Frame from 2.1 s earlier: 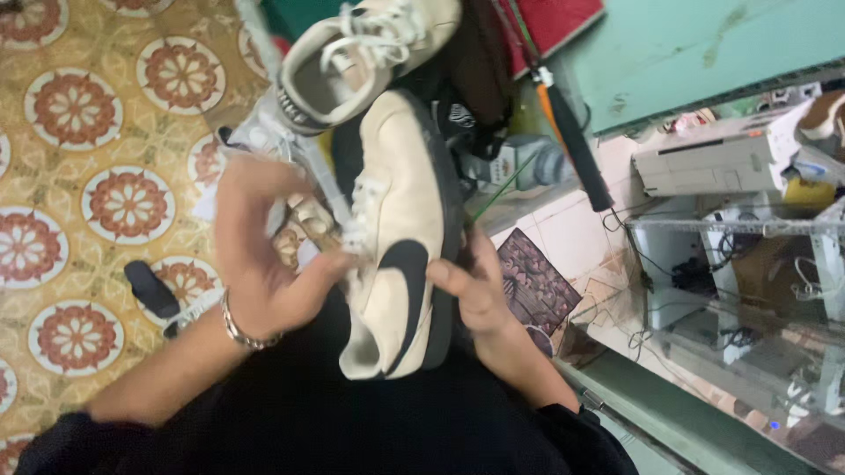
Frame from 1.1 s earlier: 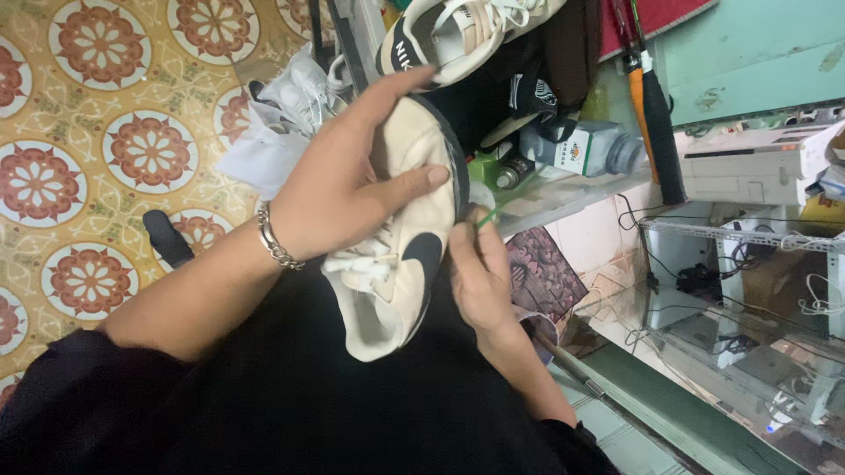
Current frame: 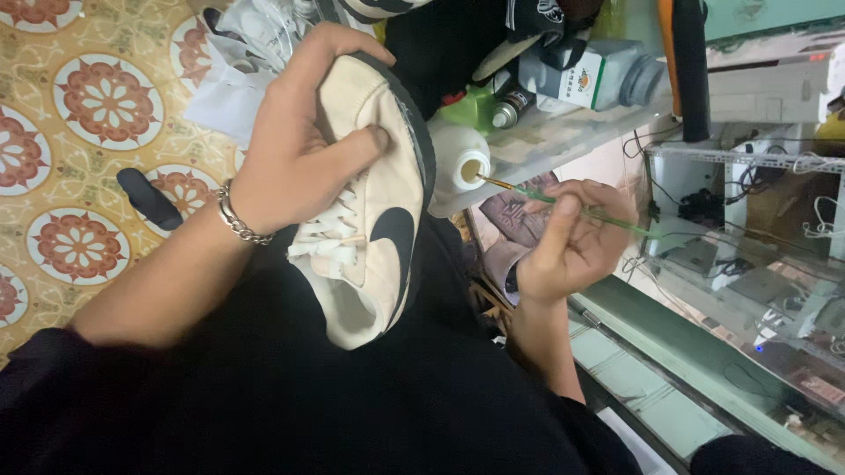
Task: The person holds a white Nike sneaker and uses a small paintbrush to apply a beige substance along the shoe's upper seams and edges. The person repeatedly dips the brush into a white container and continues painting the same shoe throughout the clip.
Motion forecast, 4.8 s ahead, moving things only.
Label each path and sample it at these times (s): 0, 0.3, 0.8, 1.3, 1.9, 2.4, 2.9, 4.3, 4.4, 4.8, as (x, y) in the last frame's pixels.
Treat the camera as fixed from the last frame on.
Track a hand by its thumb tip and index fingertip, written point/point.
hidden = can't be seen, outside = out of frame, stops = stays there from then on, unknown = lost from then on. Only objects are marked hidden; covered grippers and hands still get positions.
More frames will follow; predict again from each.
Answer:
cream Nike sneaker with black swoosh: (370, 201) (374, 204) (371, 201) (373, 201) (388, 199) (374, 197) (372, 195) (379, 199) stops
small green paintbrush: (561, 206) (542, 200) (507, 187) (556, 196) (563, 190) (501, 196) (565, 189) (523, 192) (540, 194) (581, 192)
left hand: (376, 135)/(384, 61) (375, 139)/(392, 68) (370, 136)/(386, 63) (379, 136)/(393, 64) (402, 136)/(416, 63) (379, 135)/(390, 58) (373, 132)/(381, 55) (385, 135)/(396, 60) stops
right hand: (572, 199)/(587, 190) (517, 181)/(533, 179) (481, 163)/(484, 164) (553, 183)/(567, 184) (579, 180)/(595, 181) (479, 166)/(473, 167) (562, 176)/(571, 175) (503, 174)/(512, 176) (533, 181)/(541, 181) (614, 187)/(644, 186)

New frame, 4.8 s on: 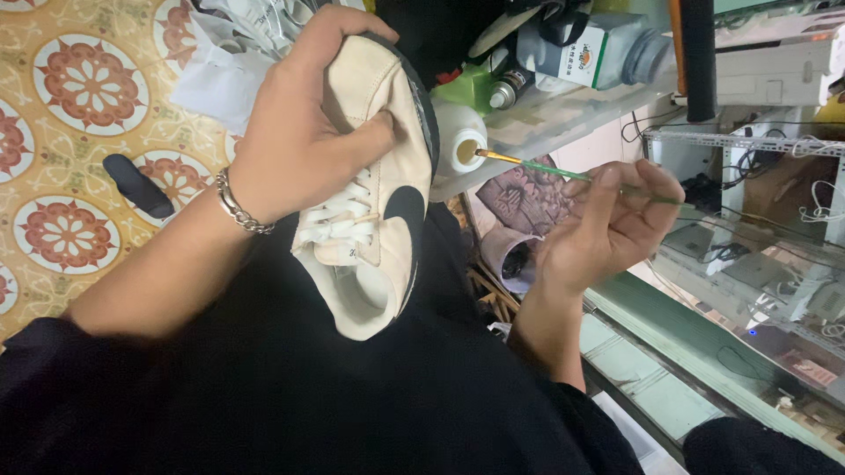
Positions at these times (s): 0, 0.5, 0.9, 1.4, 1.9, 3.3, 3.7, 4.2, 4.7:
small green paintbrush: (578, 178) (560, 188) (591, 194) (556, 197) (553, 208) (547, 228) (549, 236) (539, 240) (591, 251)
left hand: (375, 124)/(387, 39) (379, 129)/(391, 45) (390, 140)/(411, 50) (390, 140)/(415, 49) (387, 138)/(411, 50) (381, 140)/(399, 47) (382, 141)/(402, 44) (372, 139)/(392, 45) (378, 127)/(374, 34)
right hand: (613, 173)/(644, 173) (579, 179)/(597, 187) (622, 190)/(656, 198) (575, 190)/(612, 225) (572, 202)/(607, 241) (535, 229)/(582, 248) (550, 240)/(525, 235) (539, 234)/(565, 260) (694, 301)/(621, 295)

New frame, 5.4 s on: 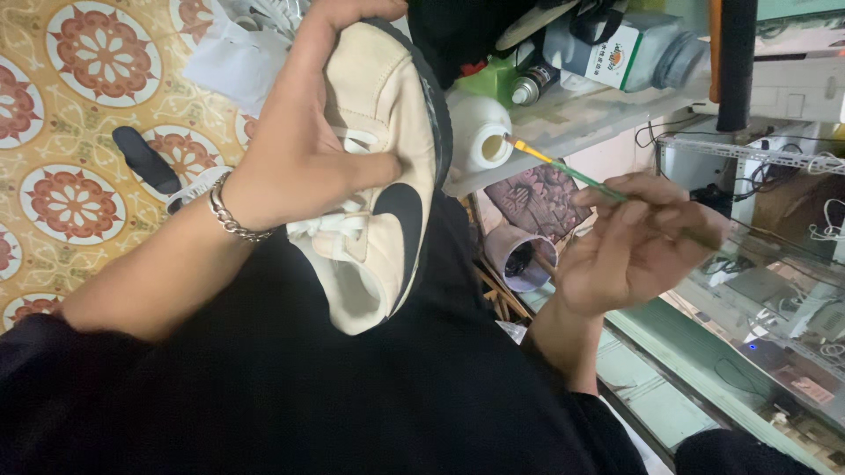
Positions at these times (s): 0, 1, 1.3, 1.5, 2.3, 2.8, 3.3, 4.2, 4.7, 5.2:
cream Nike sneaker with black swoosh: (375, 178) (376, 171) (379, 171) (380, 171) (389, 172) stops
small green paintbrush: (611, 193) (522, 160) (519, 162) (551, 164) (609, 180) (604, 188) (579, 200) (575, 205) (566, 225) (565, 241)
left hand: (395, 160)/(392, 15) (390, 156)/(377, 12) (395, 155)/(382, 8) (397, 152)/(382, 7) (405, 154)/(401, 11) (404, 151)/(407, 13) (400, 158)/(414, 17) (402, 154)/(403, 17) (409, 156)/(401, 14) (403, 153)/(394, 11)
right hand: (637, 203)/(690, 215) (506, 143)/(504, 153) (502, 146)/(493, 153) (530, 150)/(539, 155) (625, 174)/(648, 188) (629, 183)/(654, 198) (618, 202)/(640, 224) (605, 211)/(627, 235) (570, 228)/(600, 256) (561, 232)/(584, 266)

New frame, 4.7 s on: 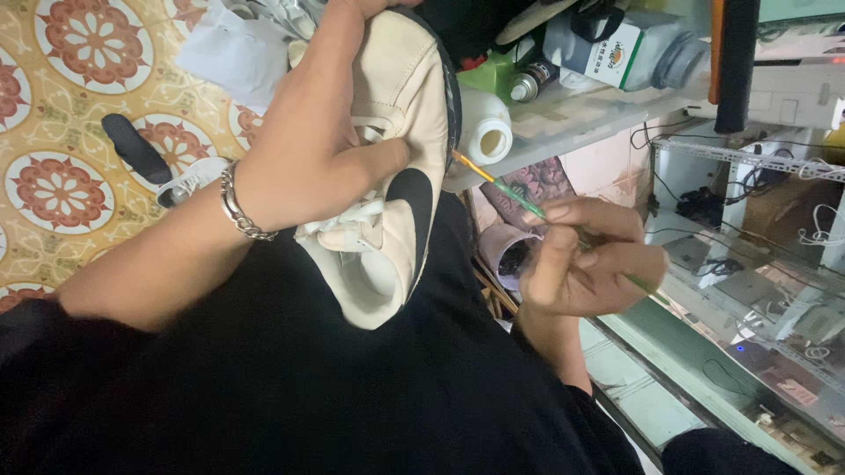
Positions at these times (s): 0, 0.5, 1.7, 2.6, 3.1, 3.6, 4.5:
small green paintbrush: (560, 224) (558, 240) (566, 228) (555, 234) (543, 225) (577, 256) (583, 243)
left hand: (402, 150)/(396, 3) (396, 147)/outside (395, 149)/(384, 8) (393, 147)/(379, 4) (393, 147)/(384, 8) (390, 154)/(392, 1) (392, 154)/outside
right hand: (564, 227)/(593, 256) (554, 232)/(576, 266) (586, 221)/(610, 252) (574, 225)/(596, 262) (557, 228)/(582, 255) (608, 237)/(631, 283) (554, 211)/(551, 214)

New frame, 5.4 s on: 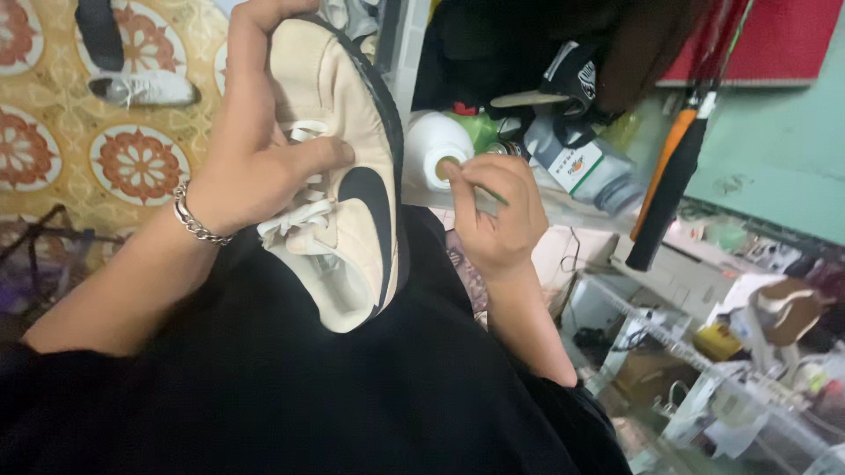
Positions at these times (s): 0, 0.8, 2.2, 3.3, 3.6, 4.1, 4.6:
cream Nike sneaker with black swoosh: (339, 174) (335, 212) (358, 188) (359, 192) stops
small green paintbrush: (482, 187) (566, 183) (531, 234) (527, 257) (524, 260) (515, 275) (513, 286)
left hand: (348, 151)/(309, 13) (332, 187)/(289, 65) (380, 172)/(360, 36) (372, 175)/(357, 49) (376, 177)/(360, 45) (372, 178)/(360, 55) (371, 176)/(358, 43)
right hand: (445, 166)/(467, 174) (577, 158)/(597, 179) (551, 224)/(577, 254) (543, 251)/(568, 279) (542, 251)/(568, 283) (527, 266)/(546, 304) (523, 269)/(541, 314)

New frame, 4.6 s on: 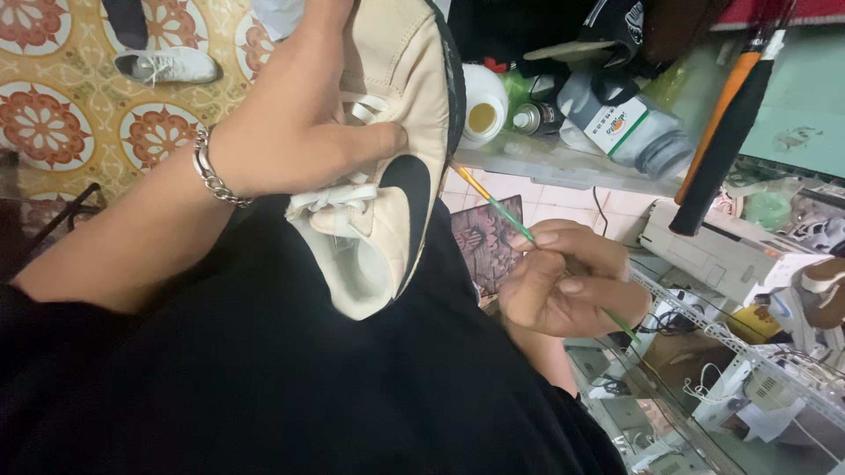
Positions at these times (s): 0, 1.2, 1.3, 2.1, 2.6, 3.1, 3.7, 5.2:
cream Nike sneaker with black swoosh: (383, 158) (345, 147) (344, 146) (366, 145) (378, 152) (383, 161) (377, 163) (372, 159)
small green paintbrush: (545, 252) (510, 146) (509, 143) (595, 176) (588, 187) (594, 221) (527, 234) (502, 243)
left hand: (395, 137)/outside (363, 125)/outside (362, 126)/outside (378, 117)/outside (395, 121)/outside (394, 138)/outside (390, 140)/outside (395, 134)/outside
right hand: (556, 235)/(575, 281) (487, 123)/(492, 128) (488, 123)/(491, 127) (604, 163)/(622, 179) (603, 177)/(618, 194) (627, 228)/(635, 255) (534, 237)/(558, 258) (502, 244)/(518, 268)

